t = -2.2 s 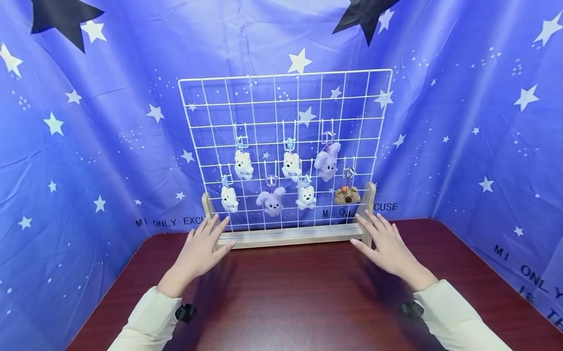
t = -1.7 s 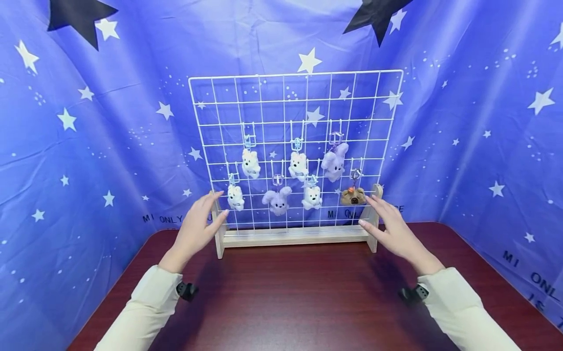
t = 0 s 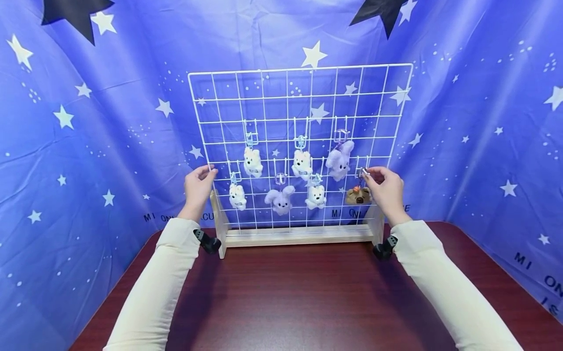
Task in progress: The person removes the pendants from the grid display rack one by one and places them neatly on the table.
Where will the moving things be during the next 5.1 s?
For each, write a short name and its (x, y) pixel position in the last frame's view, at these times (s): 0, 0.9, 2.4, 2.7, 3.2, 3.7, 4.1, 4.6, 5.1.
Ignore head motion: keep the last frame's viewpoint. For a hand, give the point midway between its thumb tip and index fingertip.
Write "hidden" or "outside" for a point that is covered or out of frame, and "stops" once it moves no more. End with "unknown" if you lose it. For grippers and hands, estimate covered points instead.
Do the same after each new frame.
brown plush capybara pendant: (357, 197) (357, 196) (356, 198) (356, 197) (357, 202) (338, 219) (316, 233) (291, 247) (270, 258)
right hand: (370, 172) (368, 173) (370, 176) (373, 174) (373, 177) (352, 194) (330, 208) (303, 224) (280, 235)

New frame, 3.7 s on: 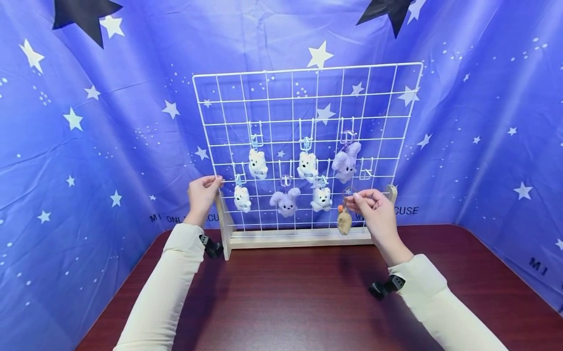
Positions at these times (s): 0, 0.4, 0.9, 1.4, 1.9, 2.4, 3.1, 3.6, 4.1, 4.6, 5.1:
brown plush capybara pendant: (344, 222) (322, 236) (296, 250) (275, 260) (260, 261) (250, 261) (243, 264) (253, 264) stops
right hand: (358, 196) (336, 211) (309, 226) (285, 237) (269, 239) (257, 240) (250, 244) (264, 244) (260, 244) (256, 246) (256, 247)

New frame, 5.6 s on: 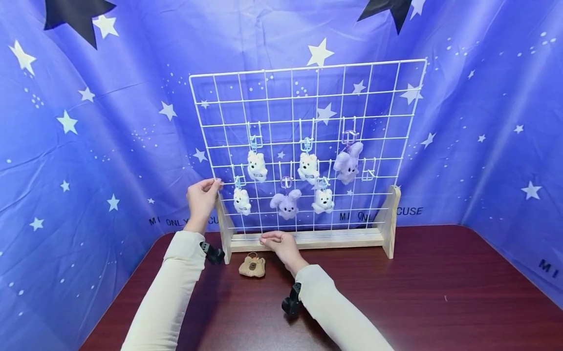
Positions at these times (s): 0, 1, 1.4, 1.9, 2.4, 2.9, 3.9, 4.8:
right hand: (266, 240) (288, 221) (314, 194) (351, 158) (367, 137) (362, 132) (357, 137) (357, 138)

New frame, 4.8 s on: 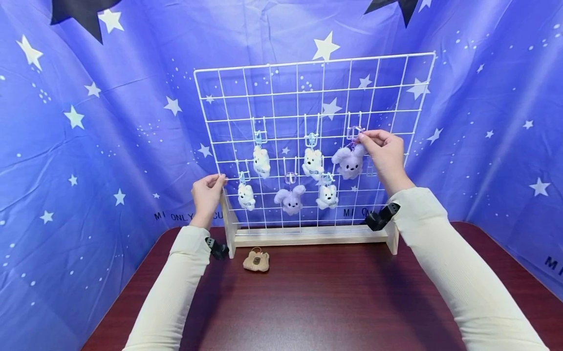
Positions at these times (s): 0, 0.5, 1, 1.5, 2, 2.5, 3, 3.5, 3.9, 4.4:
purple plush bunny pendant: (349, 162) (350, 163) (357, 162) (344, 181) (325, 212) (310, 236) (295, 259) (289, 265) (280, 273) (280, 276)
right hand: (363, 134) (365, 132) (374, 129) (357, 149) (336, 182) (319, 209) (304, 233) (295, 246) (287, 254) (286, 252)

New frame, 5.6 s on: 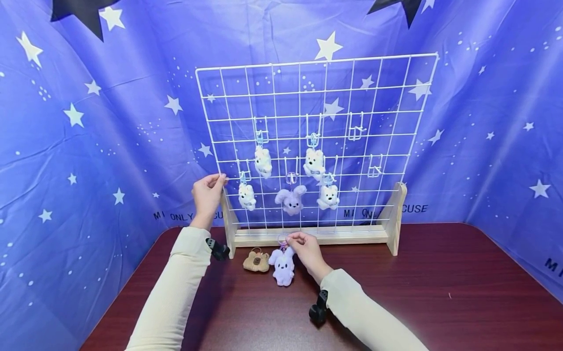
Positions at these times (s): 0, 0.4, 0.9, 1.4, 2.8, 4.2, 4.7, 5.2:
white plush dog pendant: (328, 197) (328, 197) (328, 197) (328, 197) (328, 197) (327, 200) (325, 202) (328, 210)
right hand: (291, 240) (291, 240) (290, 242) (294, 237) (341, 181) (334, 183) (335, 183) (338, 191)

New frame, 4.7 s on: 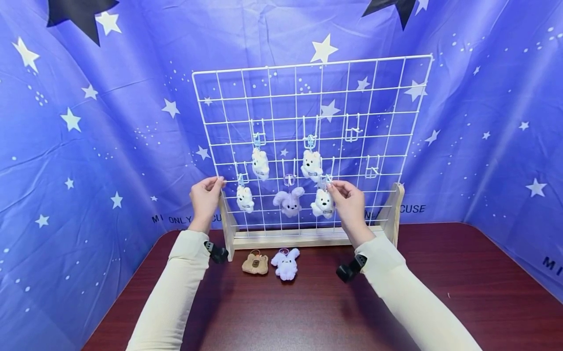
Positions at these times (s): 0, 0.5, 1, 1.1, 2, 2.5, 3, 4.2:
white plush dog pendant: (323, 203) (326, 211) (319, 234) (317, 241) (312, 272) (309, 269) stops
right hand: (333, 184) (335, 192) (326, 215) (324, 221) (316, 252) (312, 250) (311, 248) (313, 242)

